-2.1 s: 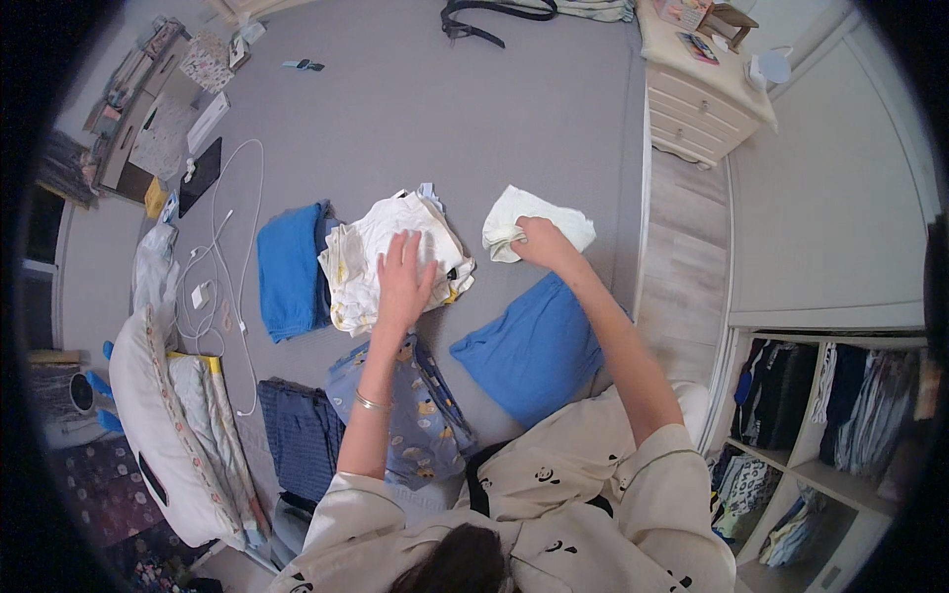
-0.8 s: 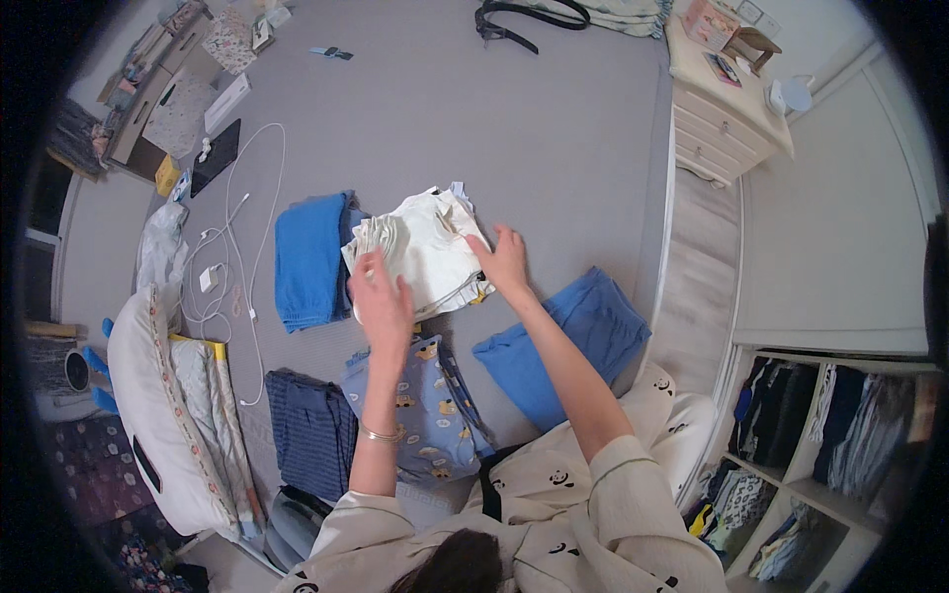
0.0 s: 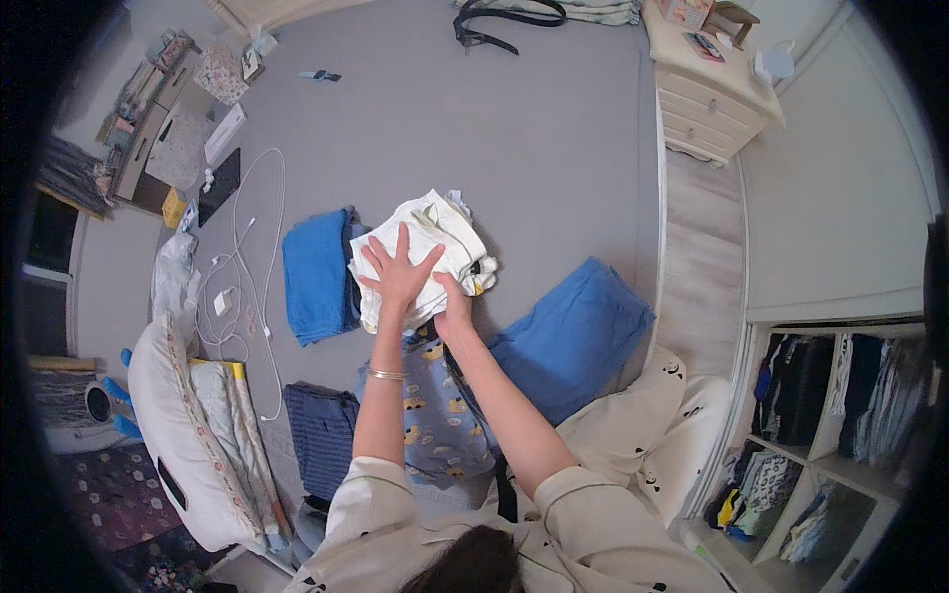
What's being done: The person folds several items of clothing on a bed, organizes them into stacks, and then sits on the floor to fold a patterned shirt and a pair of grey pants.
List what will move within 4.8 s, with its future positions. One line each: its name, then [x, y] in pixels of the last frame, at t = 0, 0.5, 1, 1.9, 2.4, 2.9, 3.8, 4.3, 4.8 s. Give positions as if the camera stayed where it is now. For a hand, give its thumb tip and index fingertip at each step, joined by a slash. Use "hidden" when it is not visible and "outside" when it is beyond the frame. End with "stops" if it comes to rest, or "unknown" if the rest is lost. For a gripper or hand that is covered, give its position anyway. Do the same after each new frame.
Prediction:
stack of folded white and pale blue clothes: [423, 264] [496, 192] [491, 227] [447, 237] [453, 243] stops
folded medium blue pants: [575, 338] [575, 338] [575, 338] [575, 338] [575, 338] [580, 338] [599, 311] [588, 283] [588, 284]
folded navy striped pants: [322, 436] [322, 436] [322, 436] [322, 436] [322, 436] [322, 436] [322, 436] [346, 435] [344, 452]
left hand: [443, 256]/[400, 228] [426, 229]/[456, 211] [409, 234]/[440, 230] [451, 255]/[445, 214] [516, 226]/[492, 196] [519, 373]/[501, 347] [544, 361]/[539, 316] [318, 440]/[287, 434] [323, 470]/[320, 451]
right hand: [436, 273]/[437, 263] [445, 244]/[438, 217] [461, 279]/[448, 252] [486, 271]/[485, 242] [580, 379]/[585, 362] [594, 348]/[613, 342] [654, 323]/[643, 311] [619, 341]/[646, 317] [617, 350]/[641, 334]

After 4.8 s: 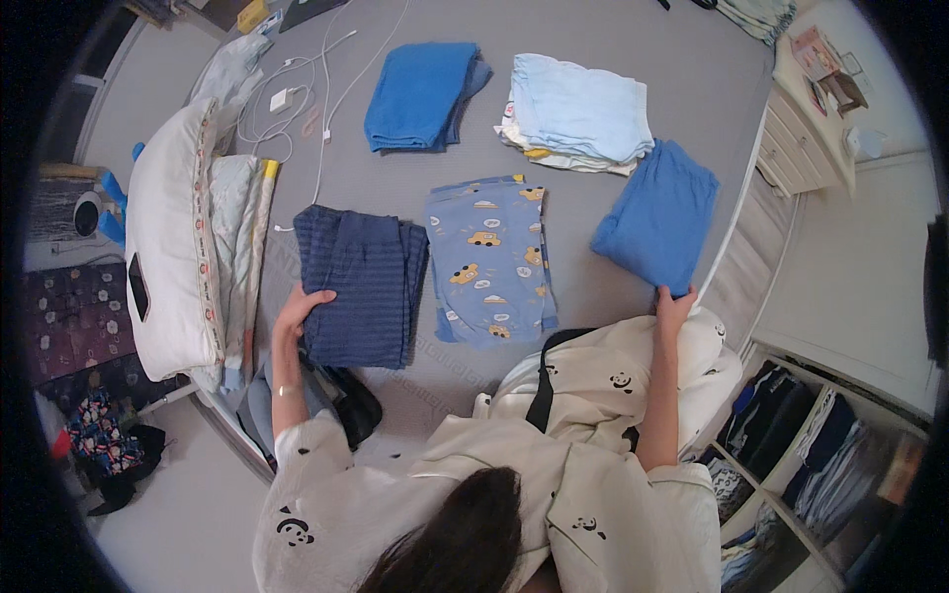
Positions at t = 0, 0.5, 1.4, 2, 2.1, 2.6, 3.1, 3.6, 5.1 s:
folded navy striped pants: [360, 286] [450, 265] [494, 251] [536, 236] [672, 294] stops
folded bright blue pants: [420, 96] [420, 96] [420, 96] [420, 96] [420, 96] [405, 94] [402, 63] [456, 210] [478, 267]
folded grey-blue pants: [474, 80] [474, 80] [474, 80] [474, 80] [474, 80] [456, 89] [454, 77] [568, 155] [463, 181]
left hand: [334, 296]/[332, 278] [381, 322]/[385, 286] [449, 253]/[432, 238] [442, 253]/[410, 215] [482, 241]/[480, 197] [374, 122]/[384, 135] [364, 56]/[371, 56] [423, 280]/[425, 257] [420, 250]/[388, 226]
right hand: [661, 287]/[683, 284] [652, 296]/[683, 288] [534, 274]/[557, 241] [528, 278]/[544, 240] [493, 279]/[494, 240] [555, 267]/[566, 248] [588, 285]/[588, 272] [595, 146]/[517, 139] [505, 319]/[547, 275]

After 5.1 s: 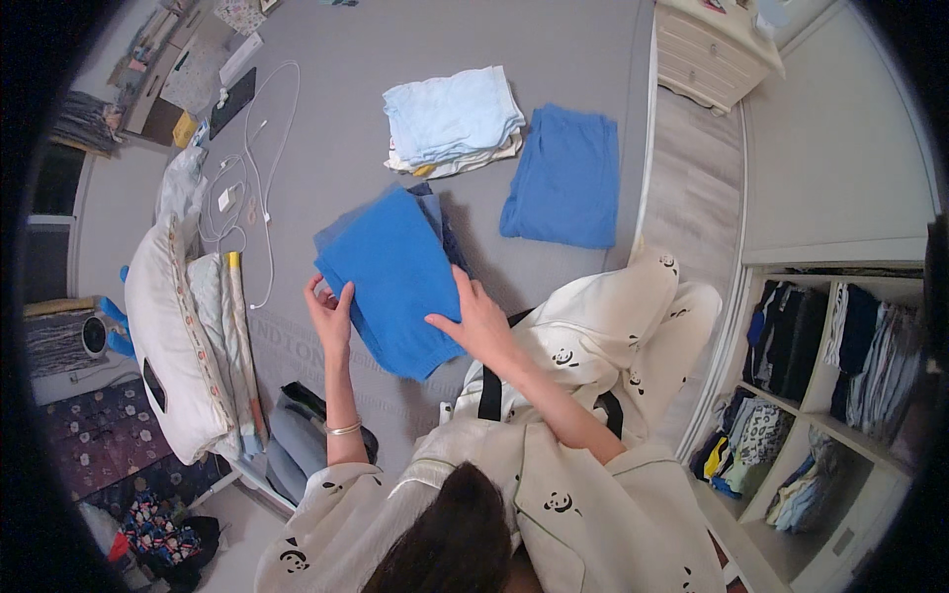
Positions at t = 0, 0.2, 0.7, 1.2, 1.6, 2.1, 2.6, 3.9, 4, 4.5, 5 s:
folded bright blue pants: [393, 285] [397, 282] [448, 339] [578, 200] [568, 177] [495, 230] [380, 263] [260, 350] [264, 350] [328, 327] [318, 334]
folded grey-blue pants: [356, 218] [367, 214] [401, 264] [401, 264] [401, 264] [401, 264] [401, 264] [394, 273] [393, 270] [361, 122] [335, 150]
left hand: [350, 287]/[323, 276] [350, 261]/[316, 237] [393, 386]/[401, 344] [412, 263]/[385, 232] [415, 263]/[389, 231] [360, 265]/[367, 248] [354, 277]/[346, 267] [233, 377]/[244, 354] [245, 367]/[258, 347] [324, 365]/[330, 359] [308, 378]/[297, 369]
right hand: [429, 322]/[460, 271] [432, 316]/[457, 275] [466, 355]/[452, 313] [613, 206]/[604, 193] [594, 196]/[599, 190] [549, 240]/[534, 226] [417, 287]/[427, 245] [400, 257]/[415, 248] [397, 253]/[402, 248] [336, 74]/[324, 93] [430, 194]/[429, 187]

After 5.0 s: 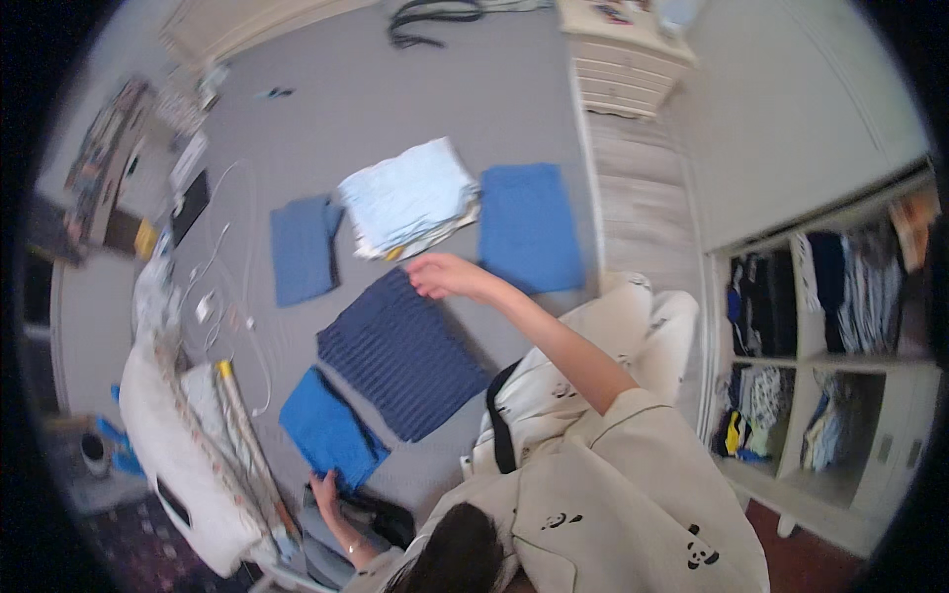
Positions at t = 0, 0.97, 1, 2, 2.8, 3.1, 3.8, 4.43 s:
folded bright blue pants: [331, 428] hidden hidden hidden [385, 479] stops
blue and cream checkered smiley shirt: hidden [850, 400] [850, 400] [824, 422] [727, 473] [620, 452] [639, 466] [651, 481]
light grey pants: hidden hidden hidden [825, 452] [752, 434] [579, 502] [629, 507] [629, 507]
left hand: [330, 472]/[316, 465] [663, 326]/[660, 314] [665, 326]/[661, 315] [575, 382]/[569, 373] [660, 486]/[682, 427] [558, 449]/[556, 409] [525, 481]/[532, 459] [646, 475]/[643, 462]
right hand: [415, 279]/[410, 271] [824, 426]/[835, 429] [827, 424]/[839, 427] [820, 463]/[833, 457] [773, 487]/[771, 461] [673, 480]/[683, 467] [696, 476]/[717, 453] [706, 476]/[711, 466]

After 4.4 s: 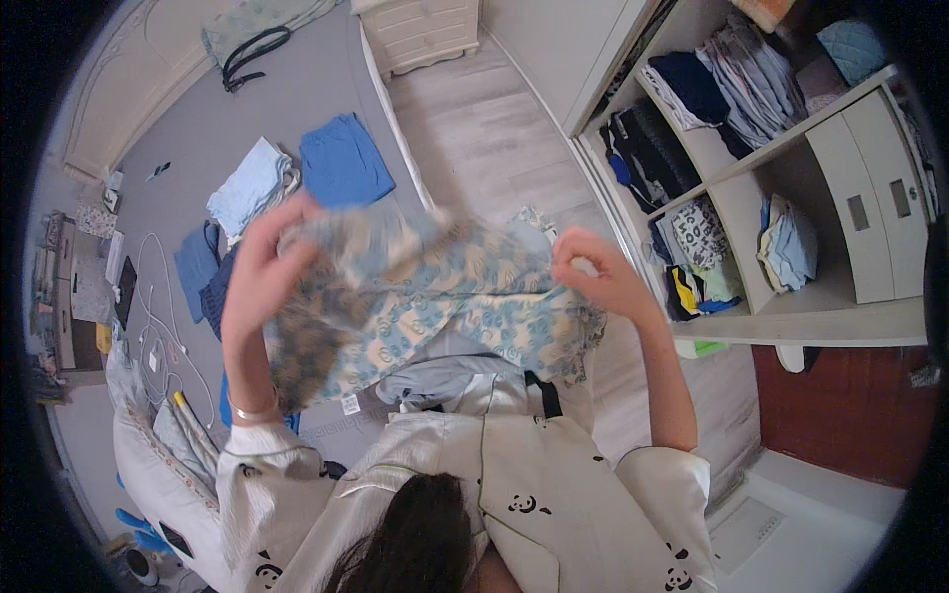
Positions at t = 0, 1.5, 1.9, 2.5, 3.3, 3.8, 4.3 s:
blue and cream checkered smiley shirt: [430, 296] hidden [556, 175] [442, 213] [518, 280] [683, 155] [664, 120]

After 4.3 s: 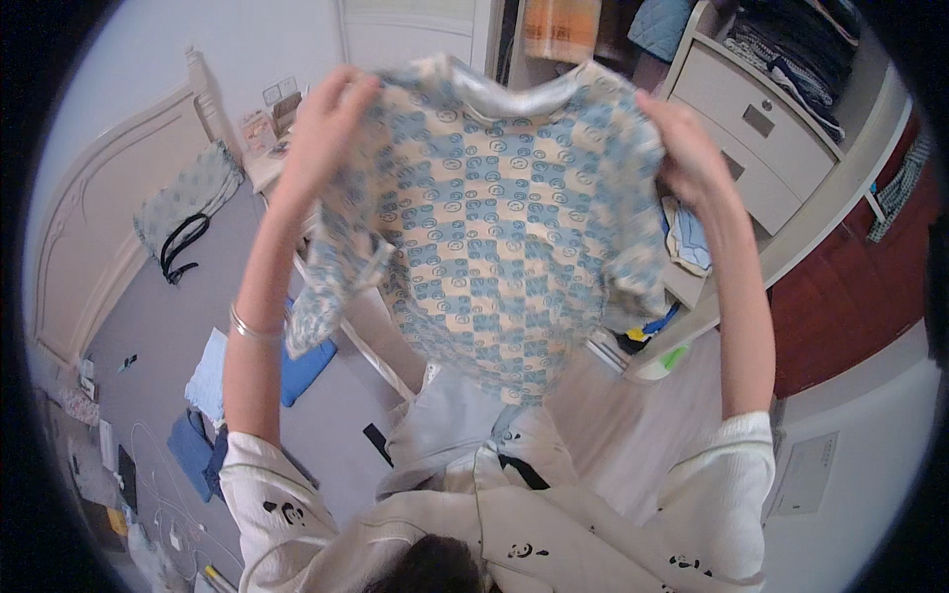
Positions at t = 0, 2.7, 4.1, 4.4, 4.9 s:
blue and cream checkered smiley shirt: [489, 230] [605, 195] [458, 432] [467, 424] [478, 426]
left hand: [373, 84]/[376, 92] [372, 322]/[356, 311] [280, 450]/[273, 441] [452, 493]/[457, 475] [378, 503]/[375, 482]
right hand: [634, 95]/[619, 113] [755, 25]/[765, 21] [416, 505]/[401, 491] [478, 449]/[475, 436] [480, 475]/[483, 464]

